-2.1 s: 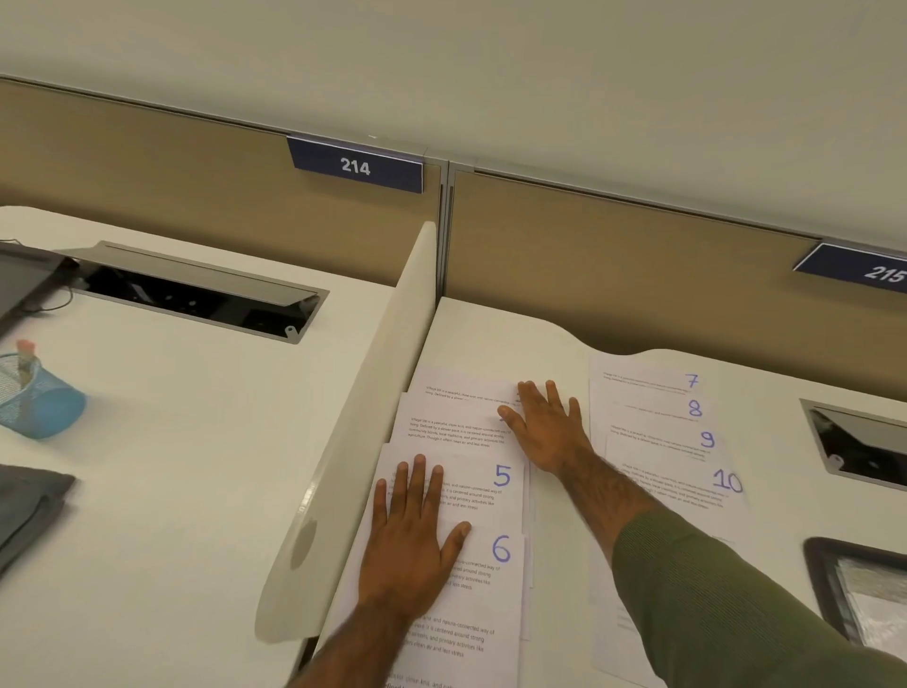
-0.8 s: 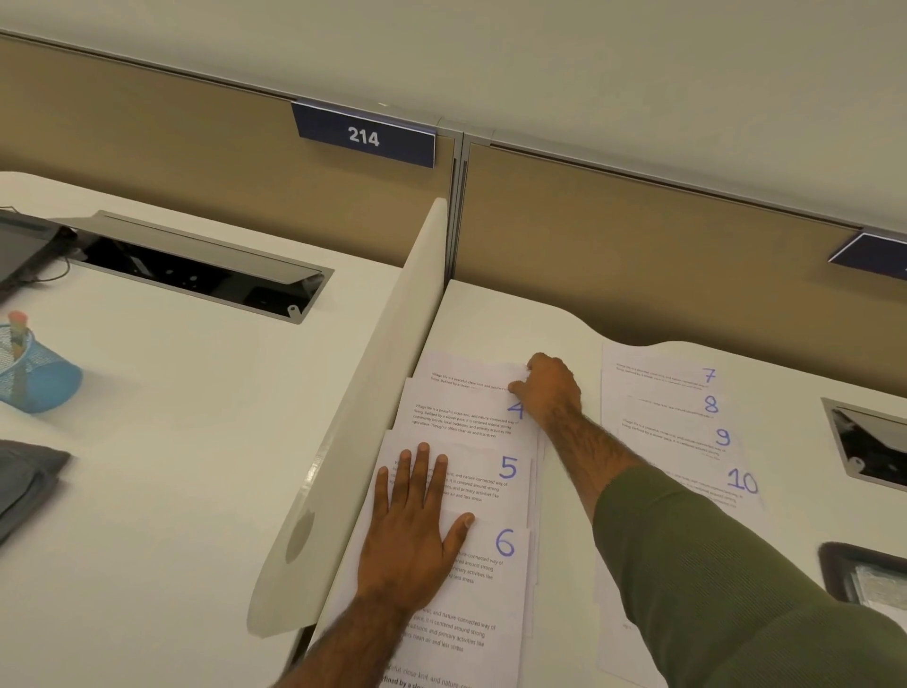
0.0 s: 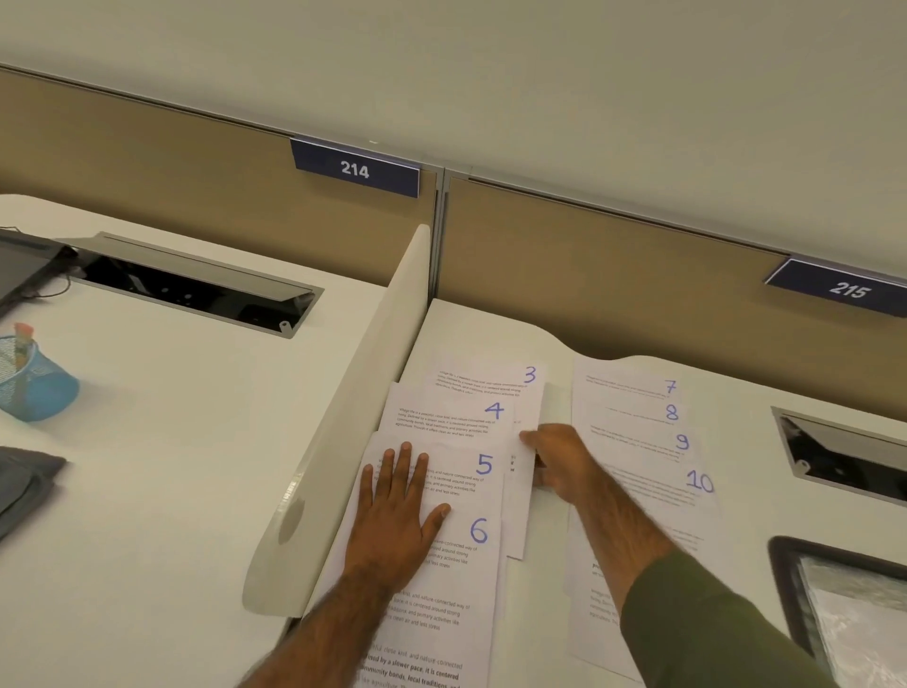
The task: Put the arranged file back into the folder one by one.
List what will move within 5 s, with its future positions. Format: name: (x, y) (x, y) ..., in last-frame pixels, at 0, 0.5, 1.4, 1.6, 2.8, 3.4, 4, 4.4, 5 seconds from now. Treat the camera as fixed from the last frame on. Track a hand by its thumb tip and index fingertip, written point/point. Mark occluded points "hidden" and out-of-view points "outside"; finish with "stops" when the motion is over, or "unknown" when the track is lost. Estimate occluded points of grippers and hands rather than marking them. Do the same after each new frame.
printed sheet numbered 3: (496, 404) (589, 445) outside outside outside outside outside outside outside
left hand: (441, 504)/(416, 455) (444, 485)/(418, 439) (763, 607)/(761, 619) (873, 686)/(876, 684) outside outside outside outside outside
right hand: (522, 438)/(518, 441) (650, 457)/(652, 474) outside outside outside outside outside outside outside

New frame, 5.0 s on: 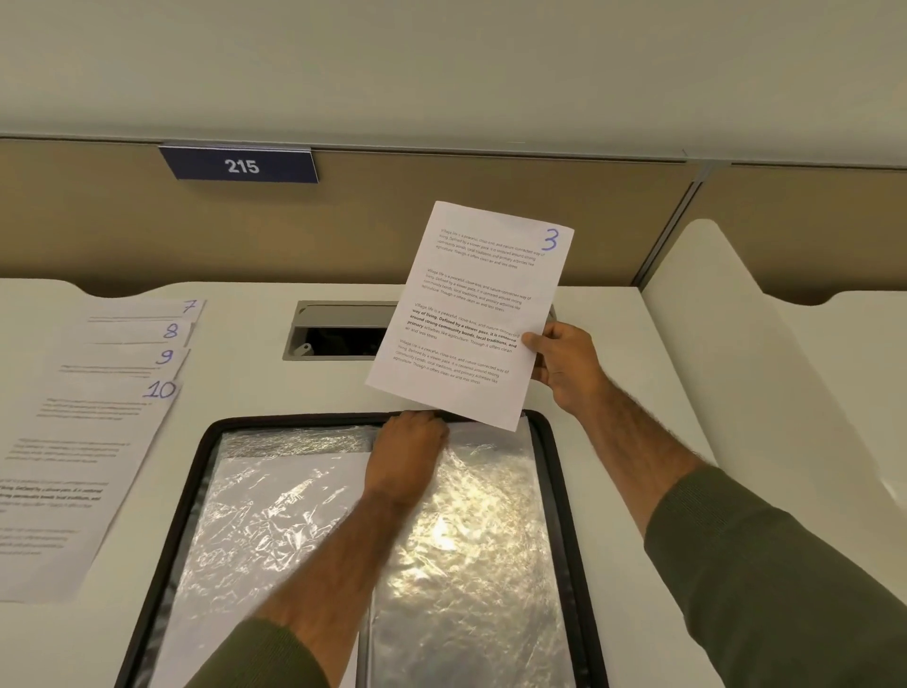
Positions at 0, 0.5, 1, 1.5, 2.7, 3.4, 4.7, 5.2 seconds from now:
printed sheet numbered 3: (473, 312) (477, 294) (464, 289) (463, 299) (451, 345) (458, 424) (453, 532) (454, 552)
left hand: (436, 440)/(440, 448) (430, 456)/(435, 452) (439, 441)/(441, 440) (443, 428)/(448, 425) (414, 422)/(417, 415) (394, 377)/(392, 362) (388, 417)/(404, 410) (391, 427)/(408, 421)
right hand: (524, 339)/(523, 337) (521, 329)/(520, 325) (508, 324)/(507, 320) (510, 333)/(509, 334) (507, 352)/(507, 353) (507, 381)/(507, 378) (507, 428)/(501, 420) (515, 469)/(499, 436)

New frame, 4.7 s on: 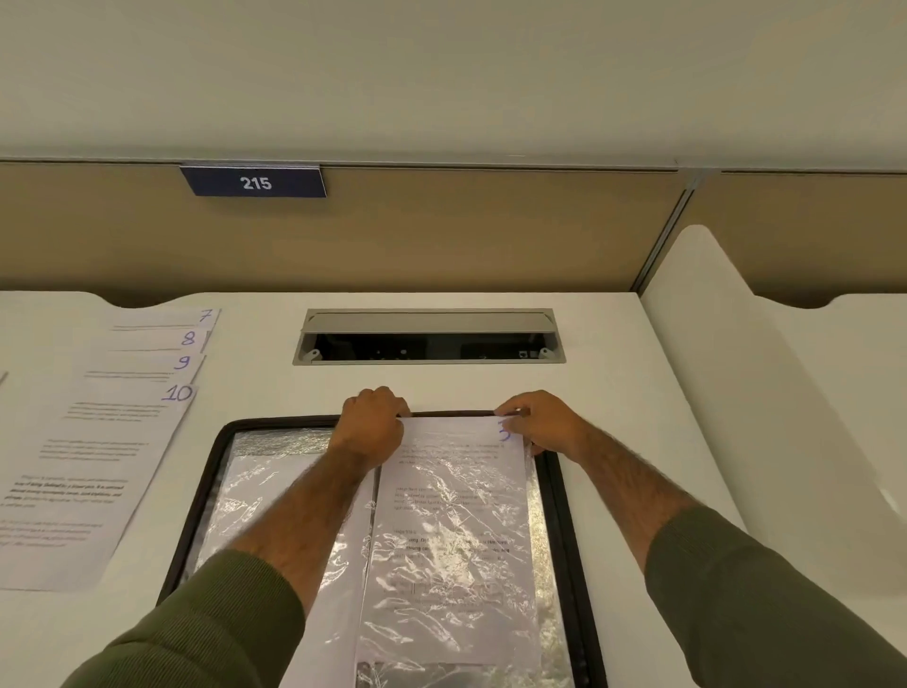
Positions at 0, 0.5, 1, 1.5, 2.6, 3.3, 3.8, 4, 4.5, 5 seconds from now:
printed sheet numbered 3: (453, 528) (455, 547) (468, 533) (469, 541) (478, 567) (439, 578) (350, 542) (326, 546) (350, 500) (350, 500)
clear plastic folder sleeve: (461, 542) (461, 542) (468, 543) (468, 544) (475, 554) (445, 559) (365, 529) (340, 536) (351, 491) (351, 491)
left hand: (391, 417)/(406, 411) (394, 426)/(410, 420) (453, 434)/(451, 426) (454, 427)/(453, 425) (466, 558)/(425, 501) (396, 566)/(365, 503) (155, 635)/(144, 566) (85, 655)/(84, 584) outside outside
right hand: (505, 427)/(500, 419) (513, 467)/(498, 435) (525, 426)/(505, 410) (525, 424)/(517, 410) (534, 495)/(531, 500) (465, 685)/outside outside outside outside/(74, 580) outside

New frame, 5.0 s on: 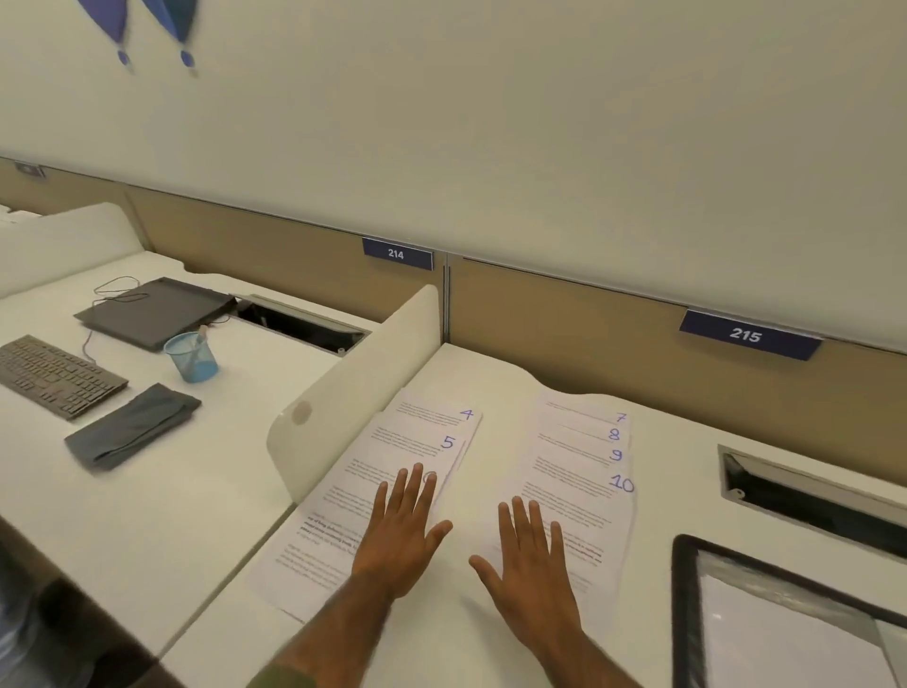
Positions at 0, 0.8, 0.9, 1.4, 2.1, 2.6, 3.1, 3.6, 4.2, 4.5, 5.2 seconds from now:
printed sheet numbered 4: (432, 411) (432, 411) (432, 411) (432, 411) (448, 416) (469, 428) (535, 446) (524, 482) (579, 513) (646, 555) outside
left hand: (440, 520)/(423, 480) (409, 457)/(404, 427) (412, 458)/(407, 427) (412, 454)/(407, 420) (413, 456)/(406, 418) (410, 456)/(404, 425) (427, 420)/(423, 402) (465, 439)/(471, 450) (525, 476)/(534, 485) (590, 525)/(601, 534) (755, 668)/(773, 684)
right hand: (473, 554)/(506, 516) (426, 431)/(465, 416) (425, 423)/(464, 405) (442, 415)/(470, 402) (478, 404)/(475, 410) (478, 449)/(479, 450) (576, 438)/(569, 449) (572, 478)/(567, 481) (658, 533)/(657, 543) (748, 583)/(745, 588) outside

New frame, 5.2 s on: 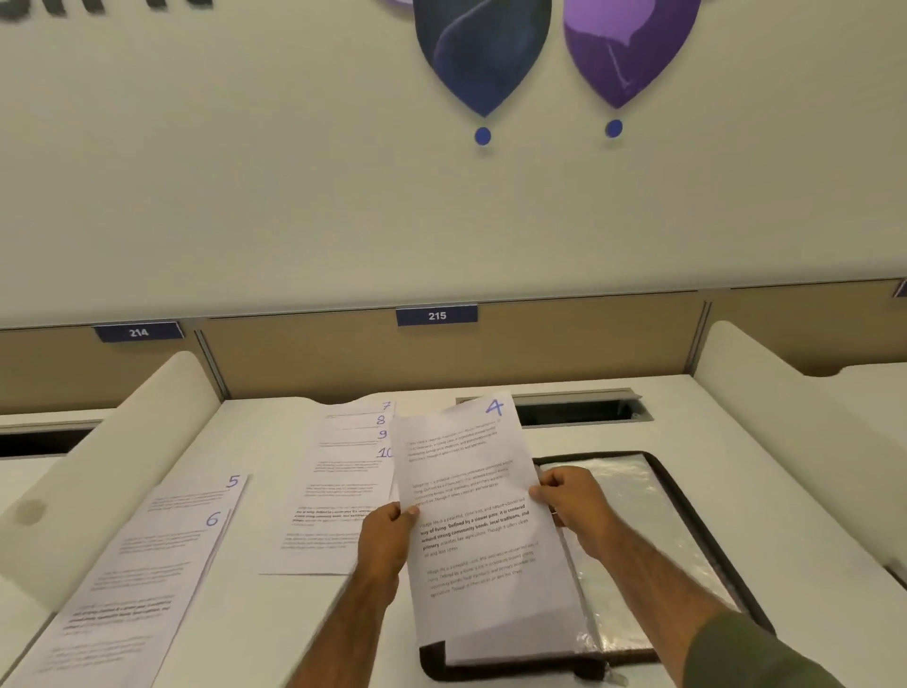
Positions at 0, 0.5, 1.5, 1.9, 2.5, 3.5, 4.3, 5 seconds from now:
printed sheet numbered 4: (482, 522) (545, 448) (576, 374) (576, 380) (586, 376) (590, 375) (588, 392) (581, 401)
clear plastic folder sleeve: (645, 532) (645, 532) (618, 539) (618, 545) (622, 541) (623, 534) stops
left hand: (414, 511)/(425, 514) (493, 450)/(504, 453) (574, 461)/(568, 455) (588, 465)/(583, 465) (579, 463)/(584, 466) (588, 454)/(589, 456) (584, 444)/(584, 450) (573, 459)/(572, 459)
right hand: (534, 492)/(535, 495) (595, 445)/(597, 448) (616, 389)/(614, 389) (614, 395)/(616, 393) (623, 393)/(625, 393) (620, 402)/(622, 399) stops

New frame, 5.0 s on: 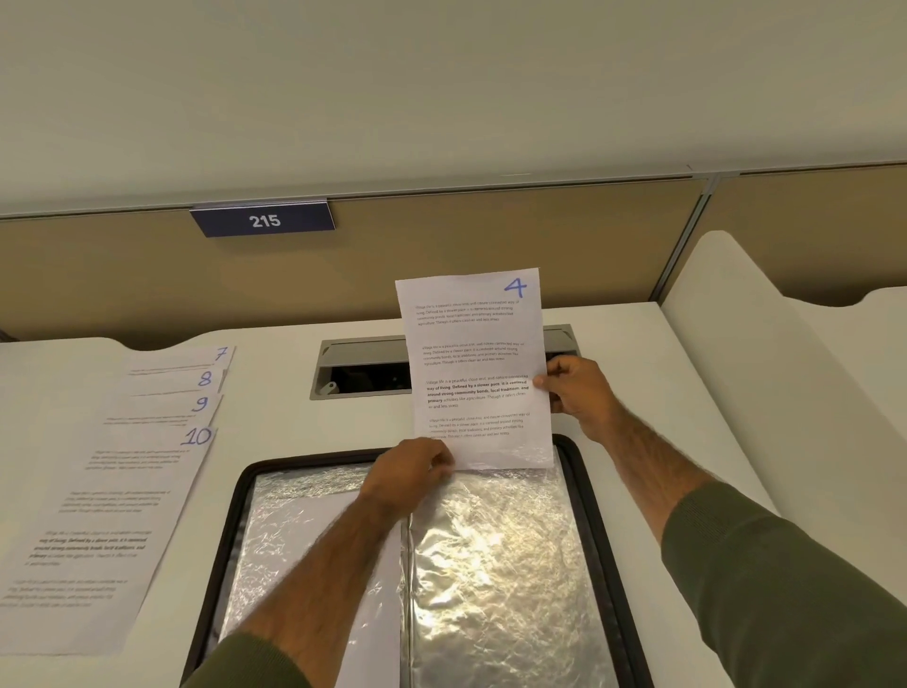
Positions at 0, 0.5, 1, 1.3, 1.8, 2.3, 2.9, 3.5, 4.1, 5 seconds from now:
printed sheet numbered 4: (476, 372) (476, 370) (472, 373) (468, 385) (473, 431) (486, 513) (504, 576) (505, 579) (504, 595) (504, 595)
clear plastic folder sleeve: (503, 567) (505, 568) (503, 568) (501, 572) (502, 584) (502, 584) (502, 584) (505, 585) (506, 590) (505, 616)
left hand: (449, 466)/(450, 462) (427, 454)/(436, 455) (423, 456)/(431, 459) (424, 445)/(430, 437) (407, 407)/(400, 392) (415, 419)/(410, 388) (428, 465)/(448, 456) (442, 478)/(459, 458) (467, 481)/(457, 443) (488, 659)/(445, 568)
right hand: (535, 382)/(537, 380) (535, 379)/(536, 377) (532, 380)/(533, 378) (527, 387)/(530, 387) (524, 414)/(532, 421) (529, 431)/(539, 425) (527, 434)/(526, 439) (537, 461)/(534, 457) (540, 459)/(543, 447) outside

